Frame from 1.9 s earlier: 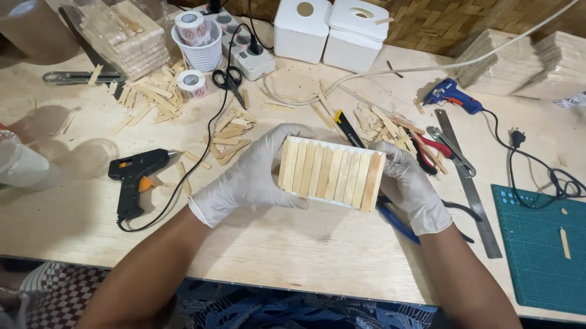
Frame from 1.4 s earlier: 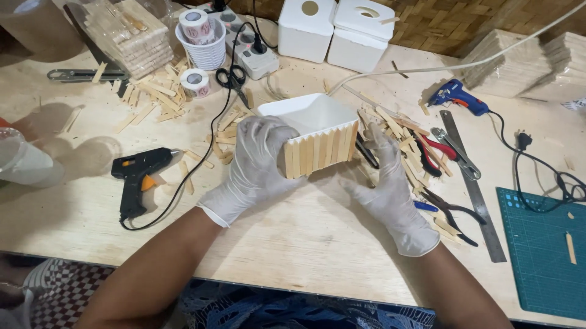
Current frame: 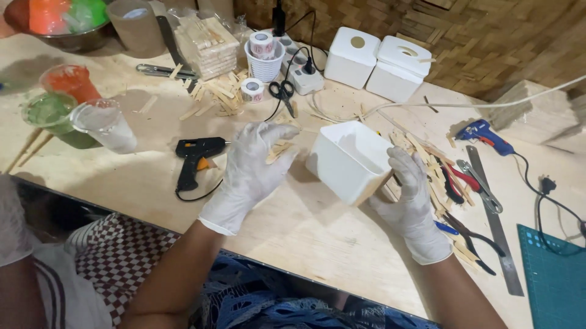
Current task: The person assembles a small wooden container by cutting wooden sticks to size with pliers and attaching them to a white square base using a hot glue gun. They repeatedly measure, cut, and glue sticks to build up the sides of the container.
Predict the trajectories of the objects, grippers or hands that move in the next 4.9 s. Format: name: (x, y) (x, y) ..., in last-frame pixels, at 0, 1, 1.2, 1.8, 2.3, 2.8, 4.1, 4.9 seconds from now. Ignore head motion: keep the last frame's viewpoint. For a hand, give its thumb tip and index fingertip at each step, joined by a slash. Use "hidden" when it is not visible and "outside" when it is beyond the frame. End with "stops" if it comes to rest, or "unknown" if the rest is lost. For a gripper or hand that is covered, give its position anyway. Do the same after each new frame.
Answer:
white square container clad with wooden sticks: (353, 163) (372, 151) (362, 132) (351, 149) (356, 134) stops
left hand: (299, 150)/(296, 128) (352, 156)/(352, 163) (352, 156)/(354, 156) (350, 164)/(353, 172) (371, 181)/(370, 138) (273, 209)/(260, 193) (265, 202)/(256, 195) (270, 197)/(259, 195)
right hand: (361, 190)/(391, 160) (416, 173)/(386, 152) (429, 150)/(410, 140) (412, 171)/(411, 160) (394, 177)/(396, 166) (367, 201)/(367, 188) (355, 195)/(356, 184) (377, 178)/(383, 169)

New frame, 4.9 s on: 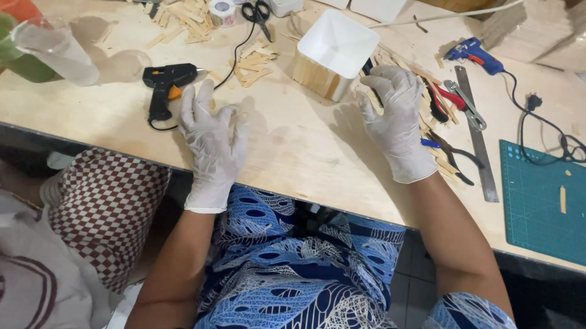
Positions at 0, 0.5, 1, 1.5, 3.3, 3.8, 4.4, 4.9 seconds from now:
left hand: (245, 116)/(235, 117) (244, 113)/(235, 113) (255, 120)/(245, 112) (192, 104)/(180, 96) unknown
right hand: (357, 93)/(363, 82) (360, 93)/(362, 85) (367, 98)/(364, 85) (377, 89)/(370, 87) (343, 108)/(342, 99) (327, 123)/(325, 121) (322, 126)/(321, 125) (312, 139)/(311, 138)

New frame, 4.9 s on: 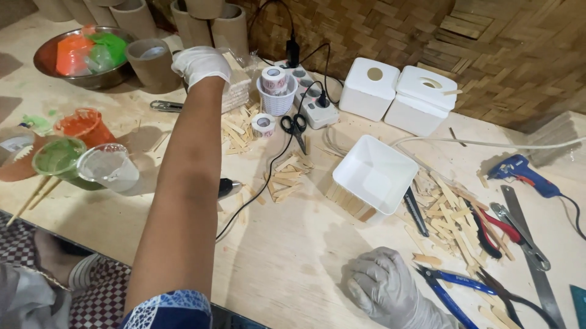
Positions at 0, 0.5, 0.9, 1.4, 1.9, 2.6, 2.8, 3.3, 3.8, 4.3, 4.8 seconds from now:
bunch of wooden craft sticks: hidden hidden (230, 32) (276, 73) outside outside outside (389, 328) (368, 309) (342, 292) (388, 316)
wooden craft stick: hidden hidden hidden hidden hidden outside outside outside outside outside (369, 328)
pair of wooden craft sticks: hidden hidden hidden hidden hidden (388, 300) (388, 300) (388, 300) (388, 300) (379, 292) (411, 301)
left hand: (214, 82)/(211, 72) (214, 70)/(208, 68) (214, 54)/(207, 51) (272, 89)/(268, 86) (372, 305)/(368, 288) (355, 290)/(351, 270) (362, 302)/(356, 286) (339, 287)/(335, 259) (326, 277)/(324, 252) (310, 265)/(309, 244) (338, 280)/(335, 259)
right hand: (351, 281)/(348, 274) (347, 283)/(342, 273) (343, 278)/(342, 273) (356, 282)/(353, 274) outside/(404, 285) (366, 314)/(400, 266) (368, 307)/(379, 297) (497, 236)/(493, 226) (504, 240)/(514, 226) outside/(343, 295) (394, 319)/(399, 288)

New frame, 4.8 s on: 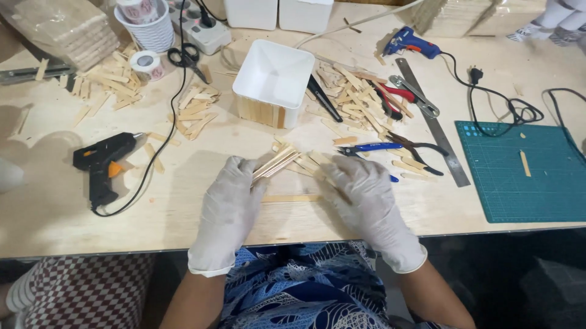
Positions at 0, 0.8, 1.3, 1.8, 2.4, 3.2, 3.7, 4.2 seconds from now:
blue-handled cutting pliers: (368, 154) (362, 158) (368, 148) (359, 155) (348, 175) (329, 191) (355, 170) (358, 174)
bunch of wooden craft sticks: (275, 164) (256, 174) (268, 164) (263, 169) stops
pale wooden craft stick: hidden hidden hidden (287, 144) (280, 148) (306, 169) (276, 153) (321, 183)
left hand: (265, 183)/(259, 166) (247, 186)/(247, 177) (252, 173)/(253, 163) (264, 162)/(265, 157) (263, 163)/(261, 155) (286, 195)/(299, 188) (284, 177)/(281, 169) (324, 202)/(318, 194)
right hand: (325, 197)/(324, 172) (368, 177)/(381, 143) (371, 162)/(385, 134) (377, 160)/(347, 154) (365, 177)/(324, 177) (341, 206)/(318, 197) (347, 186)/(368, 159) (321, 212)/(317, 185)

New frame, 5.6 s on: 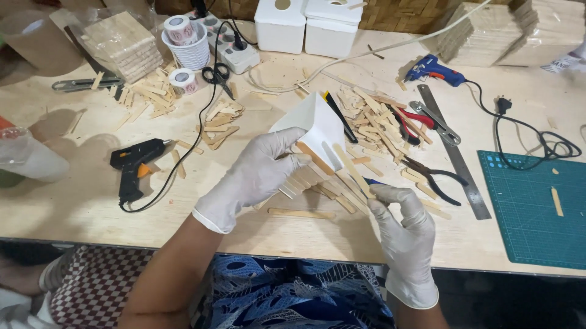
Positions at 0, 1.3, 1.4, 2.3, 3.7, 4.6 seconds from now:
white square container clad with wooden sticks: (309, 142) (291, 142) (292, 141) (268, 121) (269, 117) (273, 121)
blue-handled cutting pliers: (375, 185) (375, 185) (375, 185) (375, 185) (315, 172) (320, 171)
pale wooden craft stick: (353, 171) (316, 160) (317, 160) (298, 131) stops
left hand: (312, 159)/(324, 141) (303, 154)/(312, 137) (303, 154)/(312, 138) (276, 124)/(278, 132) (274, 133)/(274, 116) (276, 135)/(273, 114)
right hand: (370, 200)/(375, 192) (341, 180)/(347, 178) (341, 180)/(348, 180) (371, 212)/(401, 177) (327, 186)/(302, 178) (322, 185)/(307, 183)

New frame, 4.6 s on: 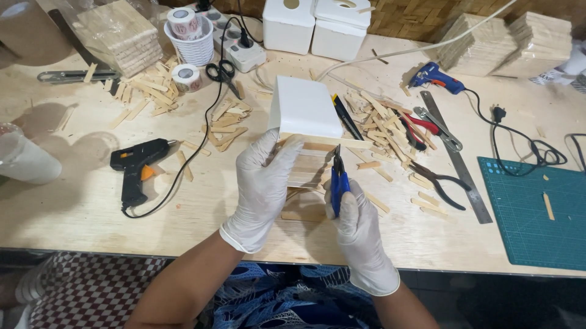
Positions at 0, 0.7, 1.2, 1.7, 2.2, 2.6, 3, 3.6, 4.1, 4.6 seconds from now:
white square container clad with wooden sticks: (305, 128) (310, 129) (247, 106) (260, 106) stops
blue-handled cutting pliers: (339, 178) (344, 177) (381, 182) (377, 187) (365, 186) (357, 183) (369, 189) (359, 184) stops
pale wooden craft stick: (327, 140) (332, 139) (375, 142) (364, 150) (358, 157) (345, 159) (348, 131) (356, 151) stops
left hand: (302, 141)/(298, 119) (306, 140)/(303, 118) (278, 132)/(285, 125) (291, 130)/(296, 116) (347, 155)/(346, 152) (324, 163)/(332, 168) (326, 143)/(328, 140) (338, 165)/(341, 169) stops
right hand: (345, 193)/(325, 190) (350, 191)/(334, 186) (384, 193)/(365, 188) (378, 200)/(362, 196) (368, 202)/(356, 196) (365, 201)/(360, 188) (364, 200)/(360, 196) (365, 200)/(348, 186) (362, 199)/(346, 185) (359, 199)/(347, 181)

